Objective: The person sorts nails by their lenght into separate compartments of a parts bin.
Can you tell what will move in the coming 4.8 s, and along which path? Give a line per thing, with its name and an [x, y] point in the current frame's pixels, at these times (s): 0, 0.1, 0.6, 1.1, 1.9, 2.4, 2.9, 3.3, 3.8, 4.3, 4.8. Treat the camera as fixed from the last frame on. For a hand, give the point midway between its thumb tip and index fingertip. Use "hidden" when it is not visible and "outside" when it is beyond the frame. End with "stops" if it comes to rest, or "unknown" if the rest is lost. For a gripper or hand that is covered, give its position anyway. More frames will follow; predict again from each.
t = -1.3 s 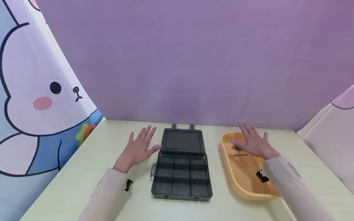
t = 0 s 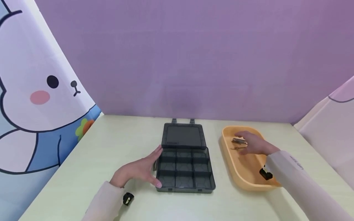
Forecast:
right hand: [236, 145] [237, 145] [240, 146] [240, 147] [239, 149] [241, 151] [239, 149] [240, 148] [239, 145] [237, 146] [232, 147]

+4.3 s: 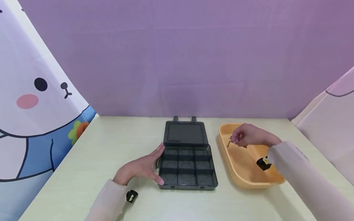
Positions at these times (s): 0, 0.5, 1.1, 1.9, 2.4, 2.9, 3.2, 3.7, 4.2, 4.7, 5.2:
long metal nail: [238, 144] [234, 146] [223, 153] [207, 160] [205, 161] [203, 170] stops
right hand: [235, 145] [230, 146] [220, 154] [204, 159] [203, 161] [202, 161] [202, 161] [206, 156] [214, 152] [227, 147] [235, 145]

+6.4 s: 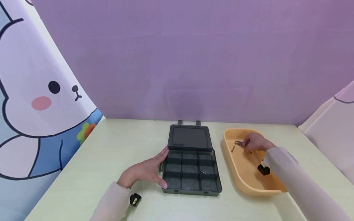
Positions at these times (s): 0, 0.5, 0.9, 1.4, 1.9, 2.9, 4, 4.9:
long metal nail: [246, 150] [246, 150] [246, 150] [247, 150] [249, 149] [249, 146] [237, 145] [224, 149]
right hand: [244, 150] [244, 151] [244, 150] [244, 151] [246, 150] [247, 147] [235, 145] [222, 148]

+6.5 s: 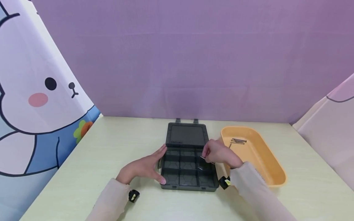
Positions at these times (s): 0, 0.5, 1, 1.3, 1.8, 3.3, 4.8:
long metal nail: [207, 160] [207, 162] [205, 167] stops
right hand: [205, 159] [203, 161] [204, 162] [204, 162] [209, 159] [235, 143] [236, 143]

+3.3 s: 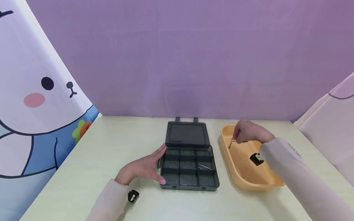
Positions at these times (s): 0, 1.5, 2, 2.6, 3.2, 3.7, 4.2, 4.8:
right hand: [236, 141] [237, 142] [235, 142] [237, 141] [236, 143] [237, 145] [238, 147] [240, 148]

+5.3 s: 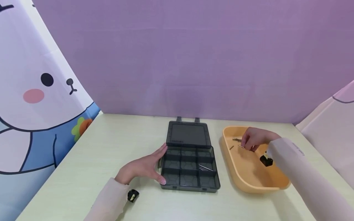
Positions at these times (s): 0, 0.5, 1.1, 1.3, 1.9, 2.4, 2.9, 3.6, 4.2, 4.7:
long metal nail: [247, 149] [245, 148] [240, 151] [235, 152] [216, 156] [212, 159] [208, 162] [207, 168] stops
right hand: [245, 149] [244, 150] [238, 153] [233, 152] [216, 156] [211, 160] [208, 162] [207, 162] [207, 161] [214, 159]

